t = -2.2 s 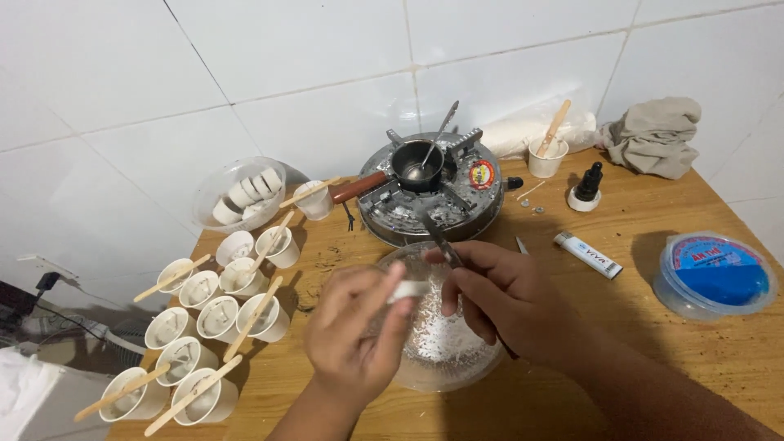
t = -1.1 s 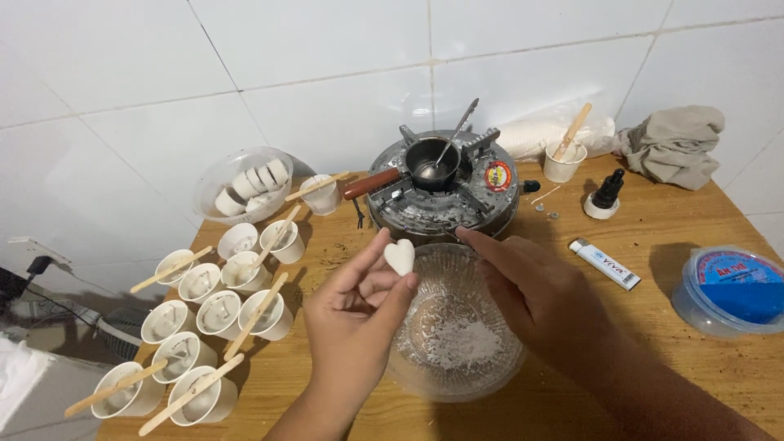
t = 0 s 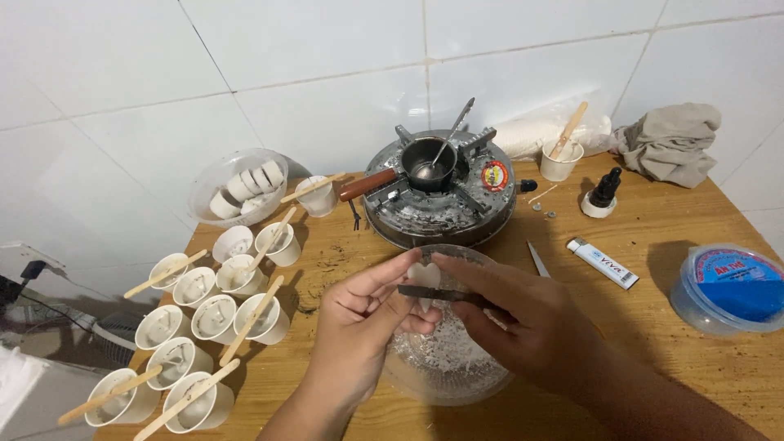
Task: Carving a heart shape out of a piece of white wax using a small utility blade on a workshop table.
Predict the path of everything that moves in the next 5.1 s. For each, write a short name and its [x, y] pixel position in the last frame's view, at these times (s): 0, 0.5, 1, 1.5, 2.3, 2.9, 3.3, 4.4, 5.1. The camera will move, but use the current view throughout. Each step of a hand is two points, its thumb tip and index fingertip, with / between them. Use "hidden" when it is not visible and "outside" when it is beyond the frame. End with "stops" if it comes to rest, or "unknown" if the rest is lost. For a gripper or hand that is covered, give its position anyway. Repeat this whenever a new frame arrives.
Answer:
white wax heart: [424, 281] [425, 281] [424, 280] [426, 285] [390, 252] [399, 259] [406, 264] [412, 271] [422, 268]
dark metal utility blade: [441, 294] [440, 287] [436, 289] [439, 279] [441, 254] [437, 249] [477, 278] [438, 283] [436, 281]
left hand: [413, 293]/[415, 253] [414, 292]/[417, 255] [414, 291]/[419, 253] [416, 291]/[422, 255] [399, 279]/[378, 237] [411, 288]/[386, 238] [403, 282]/[394, 240] [415, 297]/[389, 248] [412, 282]/[420, 249]
right hand: [462, 308]/[446, 260] [461, 303]/[443, 263] [460, 304]/[439, 260] [464, 299]/[442, 259] [480, 281]/[452, 242] [480, 278]/[459, 242] [473, 294]/[462, 257] [461, 306]/[441, 257] [462, 305]/[439, 255]

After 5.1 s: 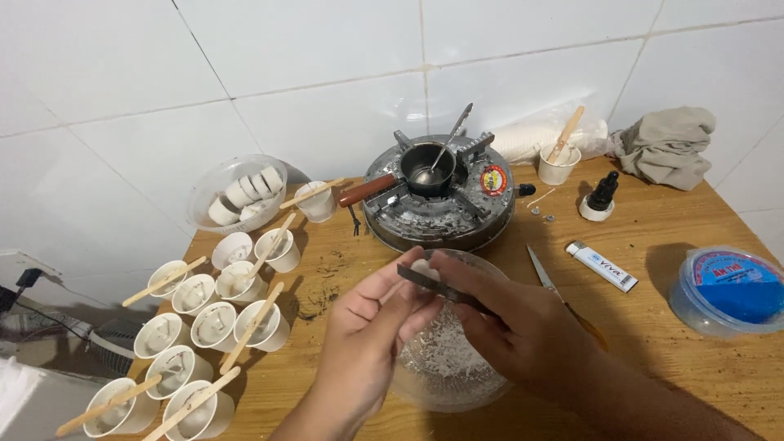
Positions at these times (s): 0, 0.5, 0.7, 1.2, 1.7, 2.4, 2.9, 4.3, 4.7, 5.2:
white wax heart: [423, 273] [422, 271] [419, 270] [422, 274] [421, 277] [423, 275] [422, 278] [429, 282] [430, 284] [436, 292]
left hand: [413, 288]/[420, 254] [411, 289]/[419, 246] [409, 291]/[413, 249] [411, 293]/[412, 250] [411, 298]/[414, 253] [417, 301]/[418, 252] [418, 302]/[419, 255] [431, 312]/[431, 261] [433, 312]/[431, 261] [439, 313]/[446, 290]

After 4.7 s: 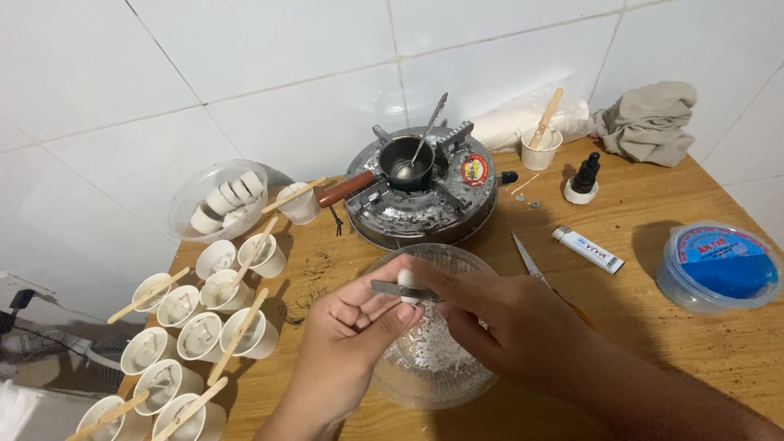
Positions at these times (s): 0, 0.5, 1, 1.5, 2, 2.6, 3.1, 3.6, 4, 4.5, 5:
dark metal utility blade: [410, 292] [407, 275] [411, 287] [412, 289] [409, 283] [407, 274] [408, 278] [408, 292] [408, 292] [410, 288] [406, 278]
left hand: [413, 311]/[411, 259] [419, 312]/[425, 288] [416, 311]/[415, 265] [414, 311]/[405, 254] stops

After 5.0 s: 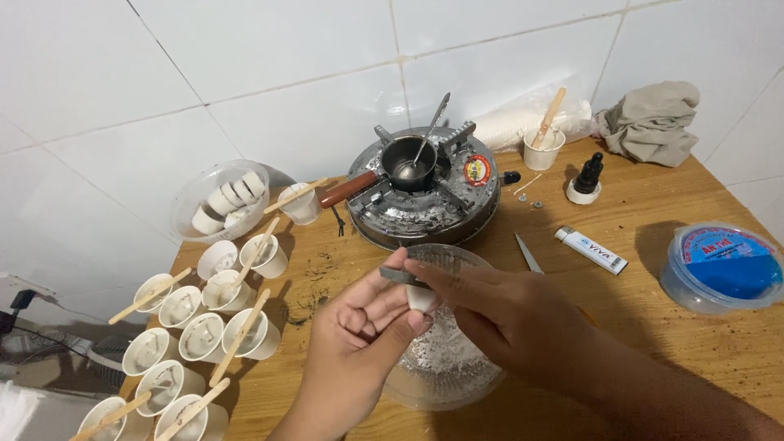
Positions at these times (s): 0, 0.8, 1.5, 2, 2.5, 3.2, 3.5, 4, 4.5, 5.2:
white wax heart: [420, 295] [409, 281] [409, 277] [408, 282] [408, 278] [391, 273] [399, 274] [395, 285] [420, 307] [406, 281]
dark metal utility blade: [409, 278] [417, 286] [419, 292] [415, 283] [416, 293] [432, 267] [424, 307] [433, 286] [465, 290] [420, 289]
left hand: [422, 317]/[406, 251] [406, 307]/[393, 247] [406, 305]/[393, 245] [409, 305]/[394, 248] [408, 308]/[392, 247] [396, 297]/[383, 246] [415, 320]/[389, 250] [423, 315]/[389, 266] [443, 332]/[406, 308] [408, 311]/[397, 265]
right hand: [455, 303]/[411, 265] [454, 306]/[417, 251] [452, 313]/[419, 251] [459, 304]/[419, 258] [454, 312]/[418, 256] [451, 301]/[429, 236] [444, 326]/[412, 278] [449, 310]/[432, 278] [440, 318]/[426, 283] [449, 308]/[422, 247]

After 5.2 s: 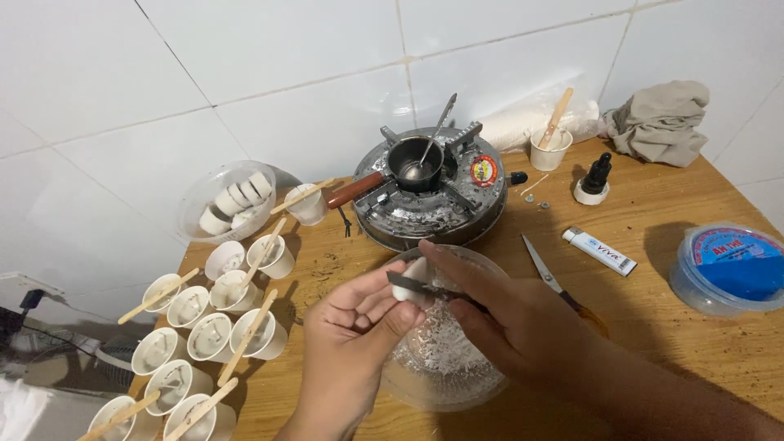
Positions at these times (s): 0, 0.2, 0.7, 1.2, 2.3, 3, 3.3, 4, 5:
left hand: [415, 311]/[404, 265] [419, 314]/[402, 262] [411, 311]/[403, 265] [415, 315]/[410, 274] [413, 308]/[399, 256] [409, 304]/[394, 248] stops

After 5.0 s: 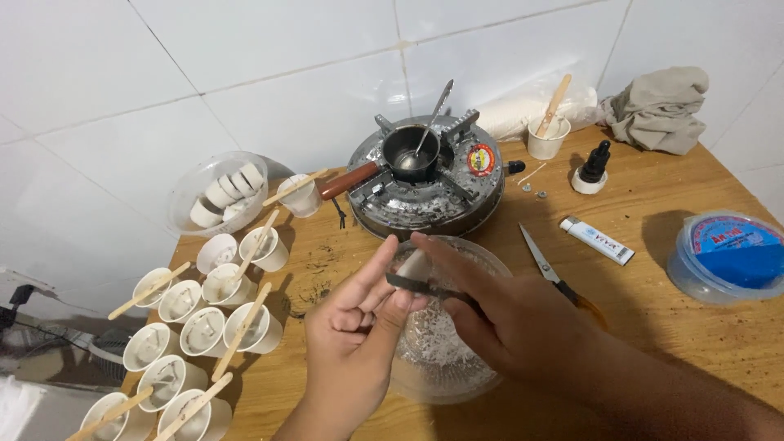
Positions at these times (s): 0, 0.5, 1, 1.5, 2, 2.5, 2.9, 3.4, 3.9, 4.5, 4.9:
white wax heart: [414, 269] [415, 277] [413, 270] [416, 278] [413, 271] [416, 284] [375, 253] [355, 253] [380, 270] [404, 272] [410, 268]
dark metal utility blade: [425, 288] [431, 270] [424, 291] [431, 259] [426, 293] [431, 262] [435, 264] [422, 267] [438, 260] [419, 289] [421, 281]
left hand: [407, 297]/[386, 239] [408, 301]/[390, 245] [405, 297]/[382, 239] [407, 297]/[387, 241] [401, 297]/[381, 239] [408, 304]/[390, 244] [376, 276]/[367, 234] [366, 269]/[347, 239] [377, 277]/[328, 232] [402, 296]/[386, 248] [398, 295]/[387, 245]
right hand: [452, 306]/[425, 240] [461, 292]/[428, 242] [449, 307]/[424, 241] [467, 288]/[432, 243] [452, 309]/[429, 233] [464, 292]/[430, 245] [458, 290]/[443, 217] [453, 293]/[428, 297] [468, 288]/[463, 231] [458, 303]/[417, 256] [461, 300]/[424, 250]

